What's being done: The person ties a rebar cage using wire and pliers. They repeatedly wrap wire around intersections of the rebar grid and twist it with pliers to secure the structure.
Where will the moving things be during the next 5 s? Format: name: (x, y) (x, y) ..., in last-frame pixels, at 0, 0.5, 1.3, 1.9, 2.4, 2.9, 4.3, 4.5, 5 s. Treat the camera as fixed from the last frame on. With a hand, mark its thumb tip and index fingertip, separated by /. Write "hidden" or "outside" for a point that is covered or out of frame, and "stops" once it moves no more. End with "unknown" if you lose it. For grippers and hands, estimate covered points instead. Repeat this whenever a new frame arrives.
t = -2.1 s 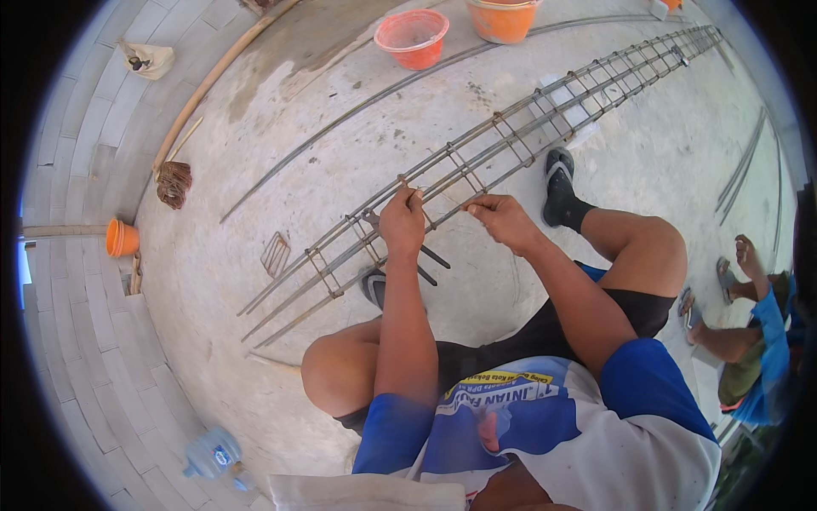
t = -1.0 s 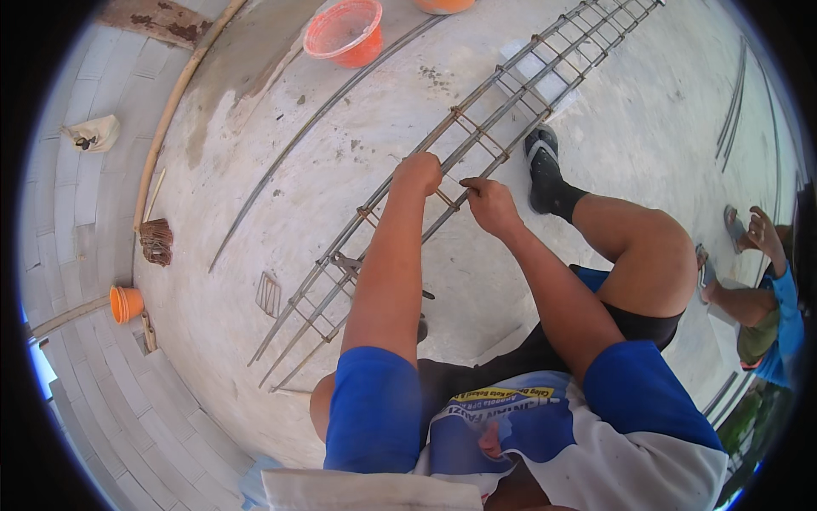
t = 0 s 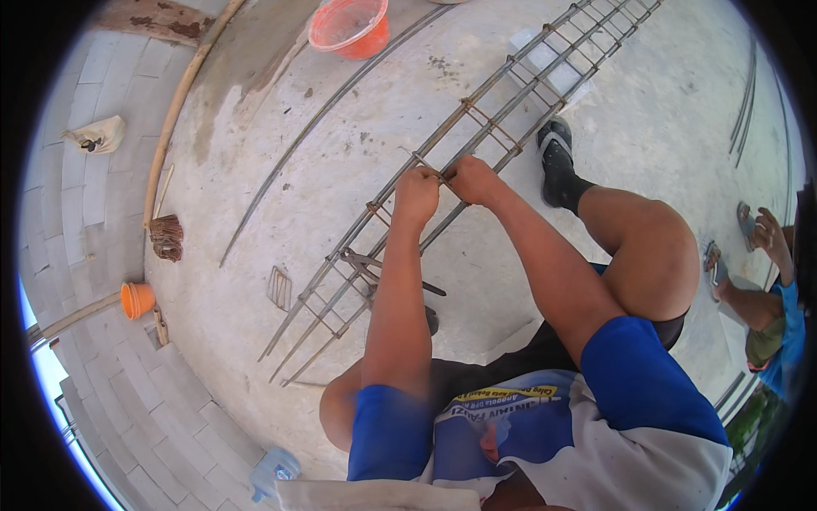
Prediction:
black pliers with orange bands: (380, 271) (380, 271) (380, 271) (380, 271) (380, 271) (380, 271) (382, 273) (384, 265) (469, 233)
left hand: (431, 178)/(436, 177) (441, 195)/(439, 180) (447, 185)/(435, 179) (435, 174)/(431, 164) (432, 176)/(432, 173) (437, 179)/(439, 173) (287, 218)/(285, 199) (265, 305)/(256, 276) (332, 392)/(321, 366)
right hand: (454, 180)/(453, 183) (445, 179)/(450, 179) (445, 175)/(453, 173) (448, 175)/(455, 175) (447, 175)/(456, 176) (451, 171)/(459, 170) (406, 295)/(396, 259) (403, 282)/(402, 249) (498, 230)/(483, 214)

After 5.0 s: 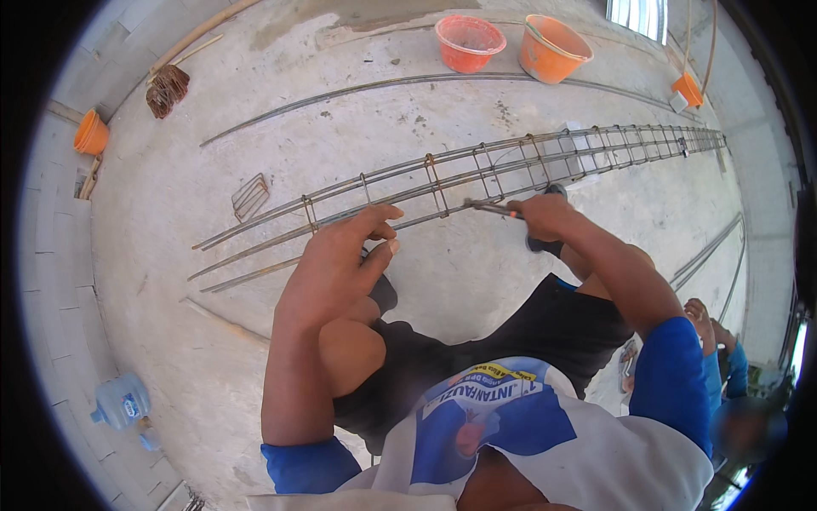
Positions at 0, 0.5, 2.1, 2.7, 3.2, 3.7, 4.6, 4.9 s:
black pliers with orange bands: (506, 211) (532, 149) (529, 169) (550, 155) (545, 161) (537, 145) (483, 199) (451, 210)
left hand: (392, 246)/(393, 216) (413, 247)/(414, 215) (512, 187)/(509, 155) (540, 165)/(531, 153) (543, 170)/(535, 144) (537, 147)/(527, 133) (480, 176)/(483, 179) (471, 182)/(468, 172)
right hand: (525, 220)/(514, 207) (536, 165)/(530, 136) (561, 168)/(562, 171) (556, 138)/(561, 127) (563, 167)/(570, 165) (551, 143)/(551, 134) (499, 231)/(493, 208) (471, 206)/(459, 219)

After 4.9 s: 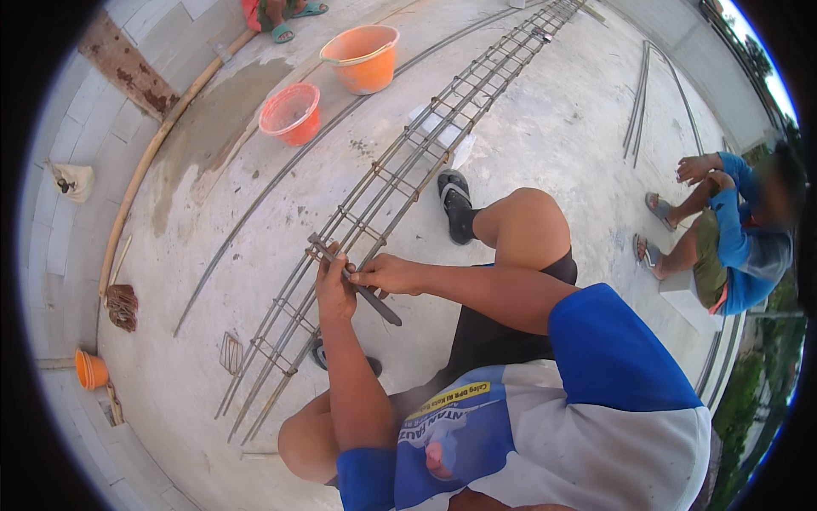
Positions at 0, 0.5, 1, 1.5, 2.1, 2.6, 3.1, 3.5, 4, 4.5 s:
black pliers with orange bands: (354, 278) (353, 264) (354, 231) stops
thin piece of tie wire: hidden hidden (323, 233) (240, 321) (318, 305) (313, 310) (305, 317) stops
left hand: (340, 256)/(338, 245) (341, 260)/(342, 235) (305, 233)/(302, 230) (231, 331)/(232, 327) (287, 309)/(288, 300) (297, 309)/(297, 310) (289, 316)/(294, 316) (290, 320)/(297, 321) (307, 336)/(303, 325) (308, 327)/(303, 322)
right hand: (351, 276)/(359, 285) (376, 235)/(377, 236) (356, 238)/(355, 235) (278, 319)/(259, 310) (343, 310)/(333, 306) (328, 313)/(324, 312) (316, 319)/(320, 323) (311, 323)/(317, 325) (305, 318)/(315, 314) (306, 316)/(318, 315)

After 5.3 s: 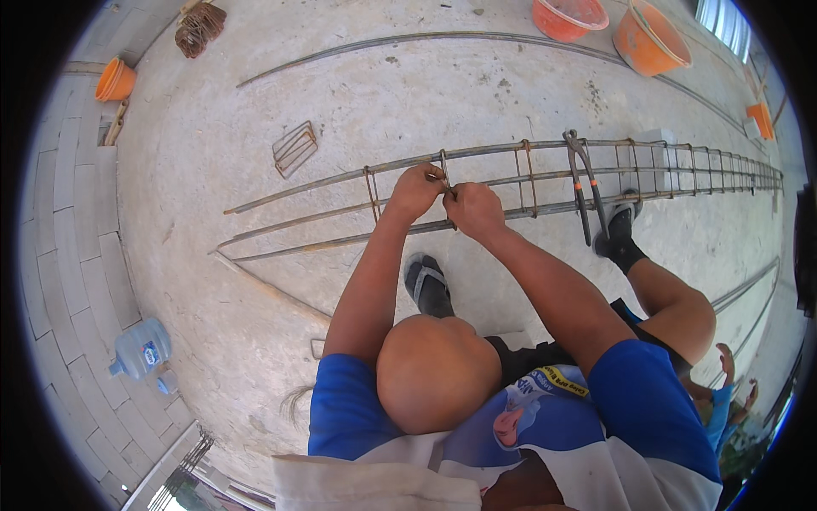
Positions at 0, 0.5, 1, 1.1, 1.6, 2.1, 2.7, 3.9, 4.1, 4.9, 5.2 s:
black pliers with orange bands: (586, 184) (586, 184) (586, 184) (586, 184) (586, 184) (581, 180) (533, 180) (478, 184) (511, 183) (504, 199) (489, 179)
thin piece of tie wire: (447, 188) (451, 190) (434, 189) (431, 176) (446, 174) (442, 164) (420, 158) hidden hidden hidden hidden
left hand: (442, 183)/(439, 178) (442, 195)/(448, 190) (440, 199)/(440, 180) (445, 193)/(434, 169) (454, 189)/(443, 178) (441, 179)/(433, 188) (434, 168)/(434, 185) (485, 196)/(466, 172) (515, 182)/(494, 158) (527, 196)/(511, 171) (518, 187)/(501, 159)
right hand: (450, 194)/(456, 204) (460, 196)/(466, 200) (450, 193)/(453, 194) (447, 176)/(448, 176) (453, 178)/(459, 184) (572, 217)/(597, 190) (571, 194)/(542, 159) (511, 189)/(518, 183) (505, 199)/(518, 190) (518, 212)/(531, 205) (512, 167)/(491, 149)

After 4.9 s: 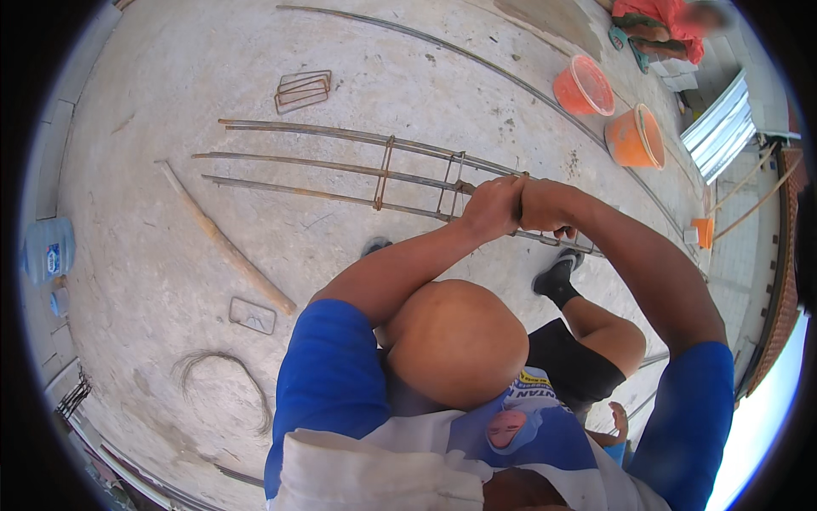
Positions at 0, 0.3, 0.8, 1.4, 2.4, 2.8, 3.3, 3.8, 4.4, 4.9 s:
black pliers with orange bands: (521, 207) (521, 186) (523, 202) (531, 193) (520, 191) (520, 198) (509, 193) (595, 218) (549, 238) (525, 213)
thin piece of tie wire: hidden hidden hidden hidden (453, 146) (479, 145) (465, 161) (470, 167) (475, 174) (466, 145)
left hand: (528, 214)/(523, 189) (525, 204)/(518, 177) (538, 217)/(528, 186) (528, 207)/(524, 182) (462, 161)/(454, 168) (481, 161)/(473, 165) (470, 167)/(465, 162) (565, 197)/(546, 139) (478, 180)/(463, 165) (469, 160)/(456, 169)
right hand: (530, 220)/(537, 219) (545, 183)/(537, 164) (534, 223)/(552, 223) (537, 209)/(553, 204) (543, 202)/(542, 177) (553, 211)/(547, 178) (545, 229)/(545, 215) (586, 265)/(584, 229) (537, 275)/(523, 266) (554, 235)/(547, 201)

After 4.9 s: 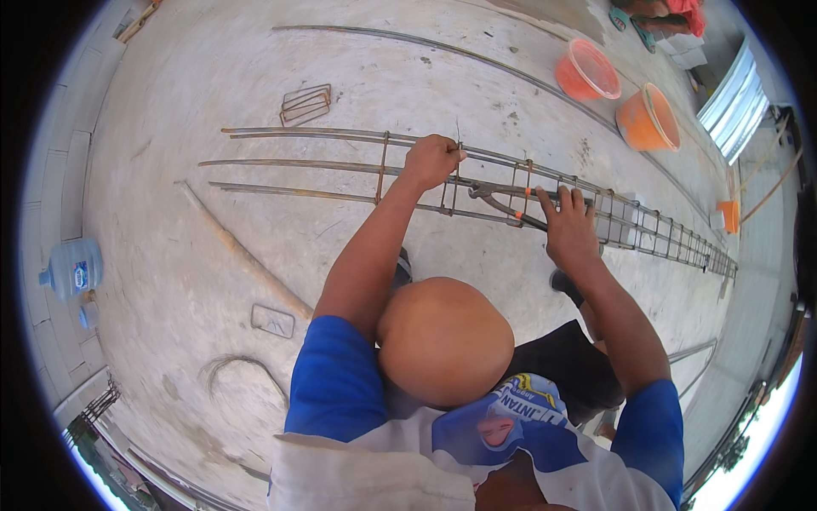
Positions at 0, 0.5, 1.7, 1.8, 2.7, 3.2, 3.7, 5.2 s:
black pliers with orange bands: (523, 203) (506, 180) (452, 146) (459, 171) (516, 239) (555, 201) stops
thin piece of tie wire: (458, 141) (452, 148) hidden hidden (394, 143) (509, 185) (526, 289) (480, 200)
left hand: (463, 155)/(452, 165) (462, 160)/(456, 170) (453, 151)/(461, 145) (456, 154)/(475, 152) (395, 159)/(395, 163) (504, 185)/(481, 182) (486, 301)/(459, 280) (323, 330)/(319, 340)
right hand: (557, 224)/(546, 189) (538, 188)/(525, 165) (480, 158)/(489, 145) (497, 170)/(510, 160) (524, 268)/(532, 258) (524, 212)/(521, 182) (599, 293)/(586, 285) (490, 197)/(488, 200)

